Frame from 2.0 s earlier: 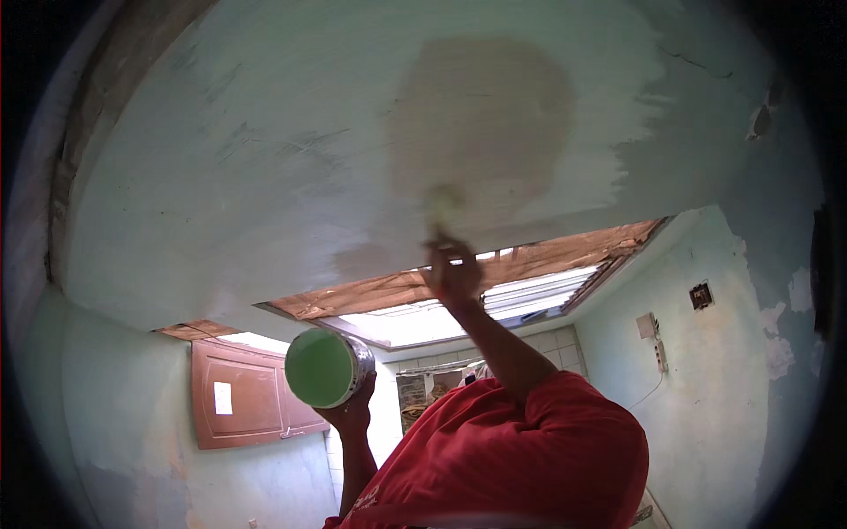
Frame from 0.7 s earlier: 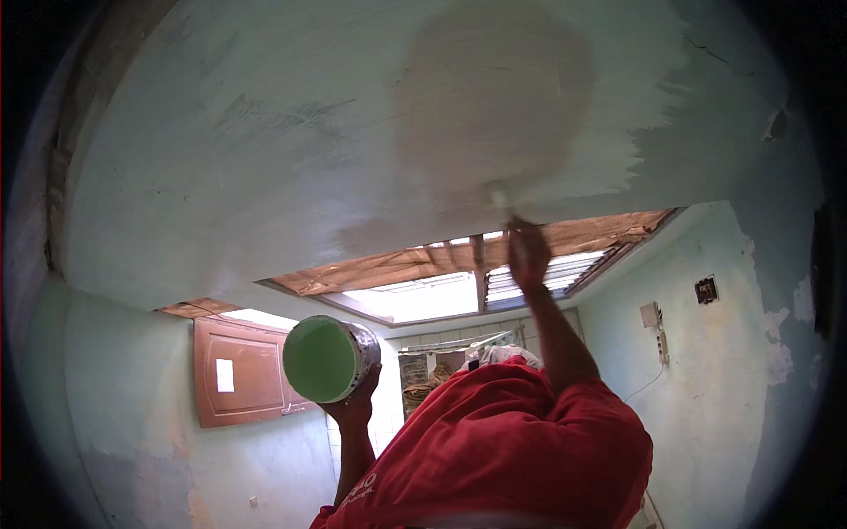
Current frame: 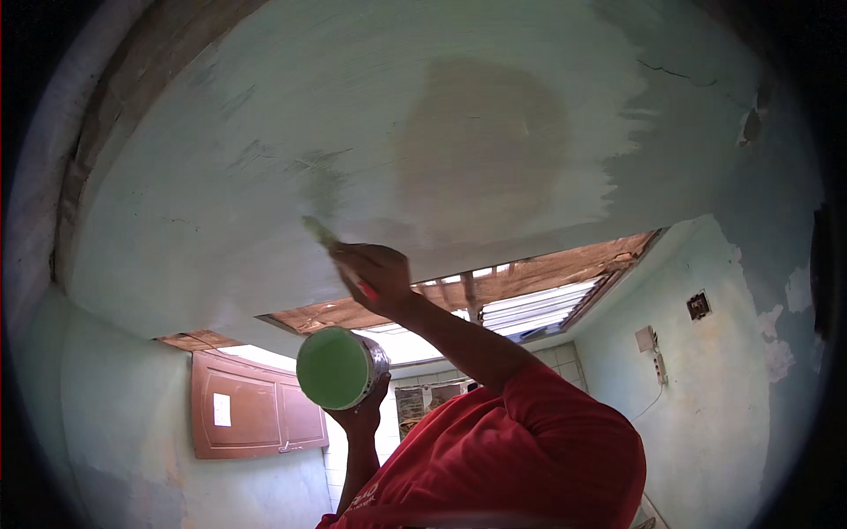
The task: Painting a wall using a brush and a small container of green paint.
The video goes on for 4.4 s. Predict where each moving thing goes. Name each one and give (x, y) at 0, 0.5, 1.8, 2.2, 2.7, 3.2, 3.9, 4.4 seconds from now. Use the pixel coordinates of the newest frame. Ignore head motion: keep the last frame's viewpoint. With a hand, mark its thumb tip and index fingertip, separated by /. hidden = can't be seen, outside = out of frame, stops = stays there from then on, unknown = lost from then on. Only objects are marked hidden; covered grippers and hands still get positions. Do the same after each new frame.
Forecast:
small white container of green paint: (340, 368) (340, 371) (349, 405) (347, 408) (363, 398) (353, 400) (366, 406) (359, 411)
paintbrush with red-tipped handle: (336, 253) (650, 175) (380, 167) (376, 157) (378, 157) (338, 187) (379, 180) (331, 213)
left hand: (386, 379)/(329, 358) (385, 381)/(330, 362) (391, 406)/(331, 403) (386, 406)/(326, 408) (401, 401)/(337, 399) (394, 404)/(335, 403) (405, 407)/(347, 401) (400, 411)/(342, 406)
right hand: (354, 262)/(347, 246) (634, 162)/(642, 159) (377, 177)/(374, 172) (377, 169)/(374, 162) (377, 168)/(374, 164) (354, 190)/(354, 184) (386, 187)/(388, 181) (345, 218)/(343, 212)

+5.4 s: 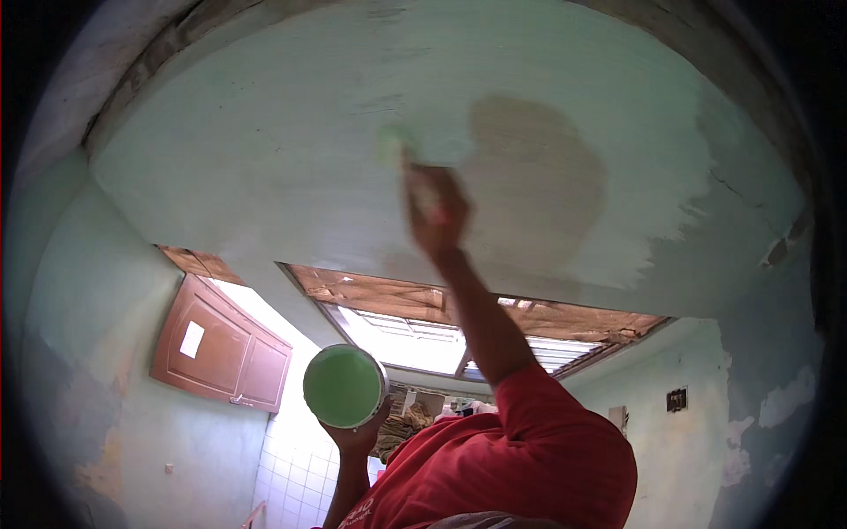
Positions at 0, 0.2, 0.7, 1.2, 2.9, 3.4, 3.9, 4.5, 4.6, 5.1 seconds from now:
small white container of green paint: (345, 386) (332, 390) (348, 369) (336, 366) (333, 369) (349, 353) (332, 366) (356, 349) (346, 358) (339, 360)
paintbrush with red-tipped handle: (409, 165) (618, 207) (387, 173) (708, 232) (699, 176) (428, 106) (736, 155) (307, 72) (459, 32) (524, 75)
left hand: (390, 405)/(330, 372) (375, 408)/(316, 379) (390, 391)/(337, 353) (379, 385)/(328, 354) (378, 385)/(320, 358) (394, 375)/(330, 340) (375, 387)/(316, 354) (400, 373)/(347, 332) (390, 381)/(333, 342) (384, 379)/(321, 351)
right hand: (414, 189)/(413, 180) (610, 214)/(616, 211) (392, 190)/(388, 175) (700, 222)/(708, 220) (684, 165)/(692, 165) (418, 122)/(412, 110) (731, 155)/(739, 149) (310, 84)/(300, 73) (452, 41)/(462, 24) (508, 85)/(508, 71)

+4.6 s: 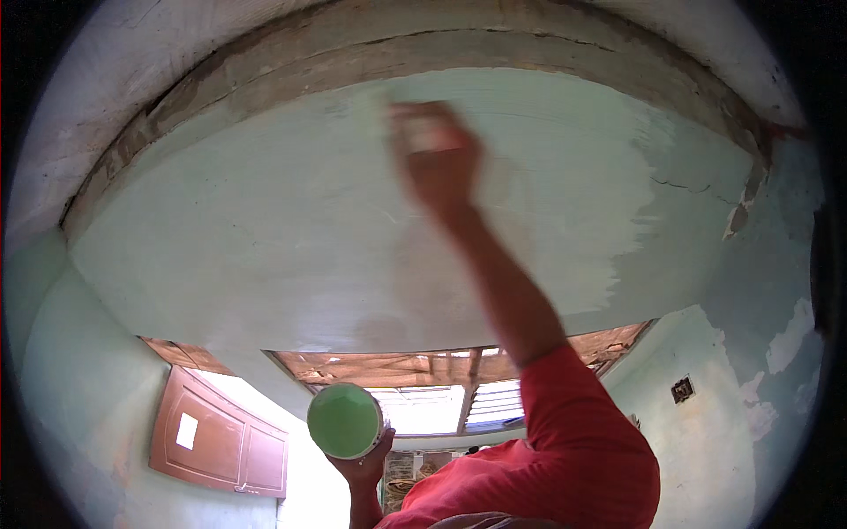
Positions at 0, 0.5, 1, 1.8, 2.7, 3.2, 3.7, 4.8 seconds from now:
small white container of green paint: (347, 422) (340, 426) (340, 434) (339, 442) (336, 457) (349, 444) (334, 465) (334, 447)
paintbrush with red-tipped handle: (401, 119) (458, 146) (473, 113) (603, 127) (614, 206) (290, 228) (482, 204) (551, 217)
left hand: (392, 437)/(332, 409) (385, 437)/(322, 420) (388, 447)/(322, 429) (382, 450)/(322, 435) (380, 461)/(319, 449) (388, 447)/(319, 444) (378, 470)/(303, 465) (382, 456)/(317, 435)
right hand: (396, 128)/(402, 111) (446, 157)/(444, 146) (466, 108)/(469, 104) (594, 123)/(598, 117) (608, 207)/(612, 203) (283, 235)/(272, 227) (478, 210)/(482, 206) (550, 221)/(554, 219)

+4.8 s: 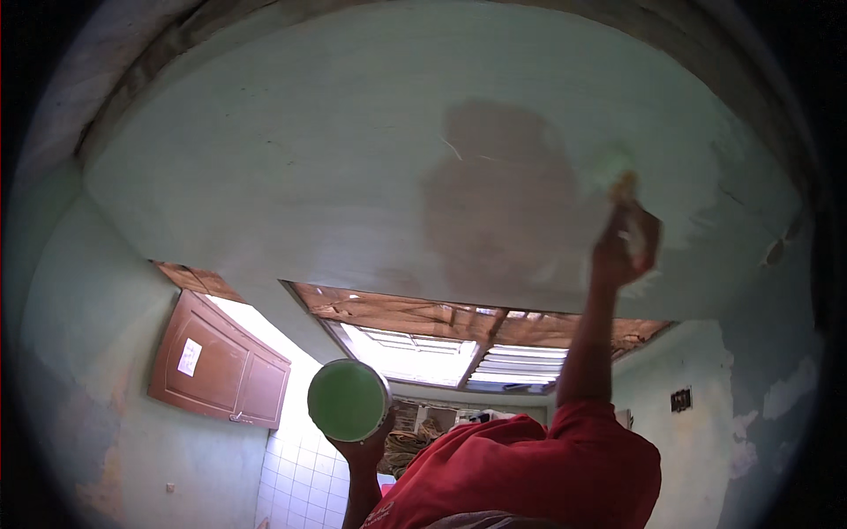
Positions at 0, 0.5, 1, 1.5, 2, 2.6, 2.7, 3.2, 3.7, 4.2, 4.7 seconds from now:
small white container of green paint: (348, 399) (369, 356) (360, 361) (365, 377) (364, 372) (351, 371) (345, 374) (362, 362) (361, 357) (415, 331) (387, 348)
paintbrush with red-tipped handle: (625, 198) (485, 151) (691, 234) (576, 232) (549, 250) (664, 299) (668, 298) (436, 282) (672, 316) (509, 159) (688, 210)
left hand: (397, 415)/(332, 385) (413, 376)/(359, 336) (406, 383)/(356, 344) (408, 398)/(358, 360) (412, 388)/(361, 355) (393, 392)/(344, 358) (390, 393)/(341, 360) (403, 390)/(356, 347) (401, 379)/(353, 341) (450, 367)/(414, 317) (427, 373)/(379, 326)
right hand: (623, 202)/(627, 201) (479, 165)/(487, 153) (687, 232)/(693, 235) (570, 244)/(582, 239) (537, 263)/(539, 254) (657, 300)/(662, 300) (662, 299)/(668, 300) (435, 306)/(435, 297) (669, 318)/(673, 318) (499, 176)/(507, 161) (686, 214)/(691, 208)

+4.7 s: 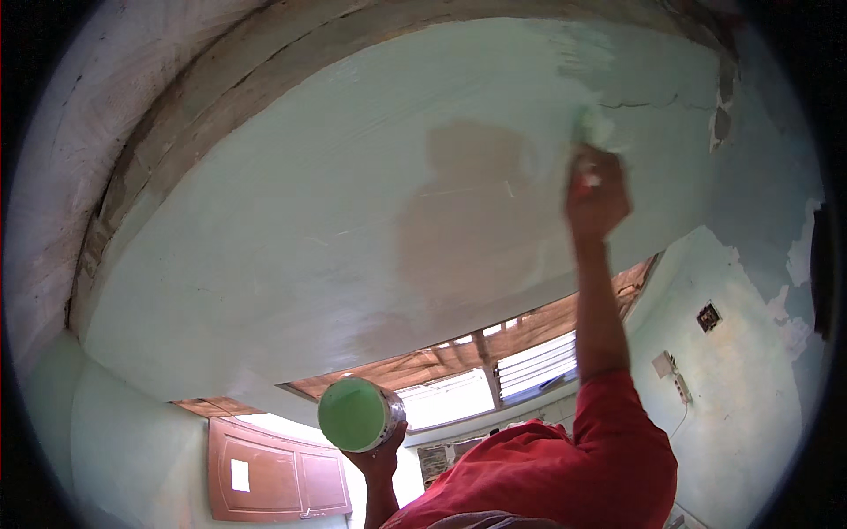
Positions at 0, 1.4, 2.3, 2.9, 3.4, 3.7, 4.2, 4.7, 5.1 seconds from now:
small white container of green paint: (360, 415) (366, 419) (359, 428) (365, 420) (353, 424) (360, 416) (354, 425) (372, 422) (377, 430)
paintbrush with red-tipped handle: (584, 152) (346, 125) (389, 167) (322, 245) (637, 170) (436, 209) (610, 167) (300, 250) (374, 99)
left hand: (405, 424)/(347, 400) (415, 430)/(349, 408) (408, 434)/(346, 413) (413, 425)/(352, 403) (398, 431)/(335, 411) (406, 420)/(340, 397) (401, 431)/(339, 405) (419, 430)/(359, 415) (424, 434)/(363, 422)
right hand: (584, 157)/(586, 148) (342, 131)/(339, 116) (394, 183)/(396, 170) (324, 266)/(319, 261) (632, 178)/(636, 173) (422, 228)/(424, 221) (615, 176)/(619, 170) (303, 265)/(293, 255) (365, 103)/(375, 92)

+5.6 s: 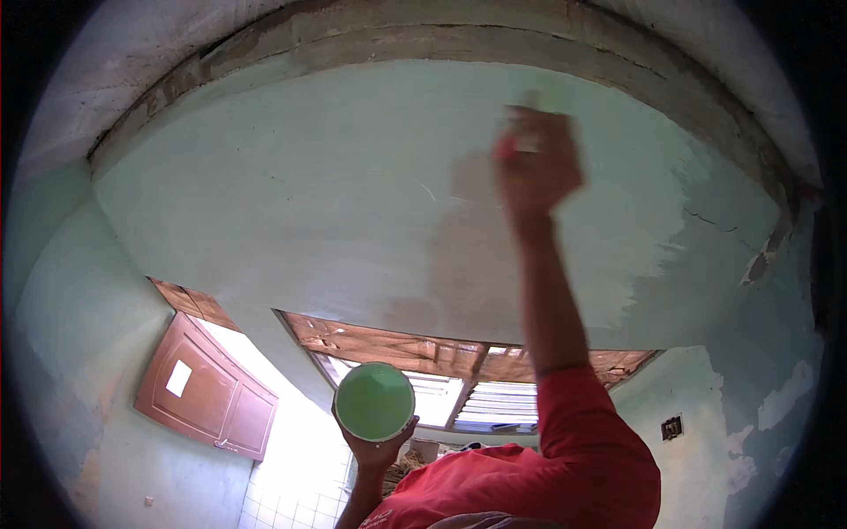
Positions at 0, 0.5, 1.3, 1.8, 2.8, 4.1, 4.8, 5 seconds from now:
small white container of green paint: (375, 402) (358, 411) (358, 394) (348, 389) (337, 403) (391, 405) (406, 411) (395, 410)
paintbrush with red-tipped handle: (523, 124) (593, 157) (380, 177) (637, 225) (493, 232) (599, 275) (460, 353) (440, 379)
left hand: (415, 424)/(351, 390) (404, 433)/(339, 401) (404, 415)/(347, 378) (392, 409)/(338, 372) (384, 419)/(331, 388) (426, 431)/(372, 395) (428, 430)/(363, 409) (419, 424)/(353, 406)
right hand: (518, 127)/(515, 112) (593, 165)/(597, 162) (387, 191)/(385, 182) (628, 229)/(632, 224) (480, 243)/(490, 236) (609, 293)/(617, 287) (491, 340)/(487, 342) (463, 382)/(464, 360)

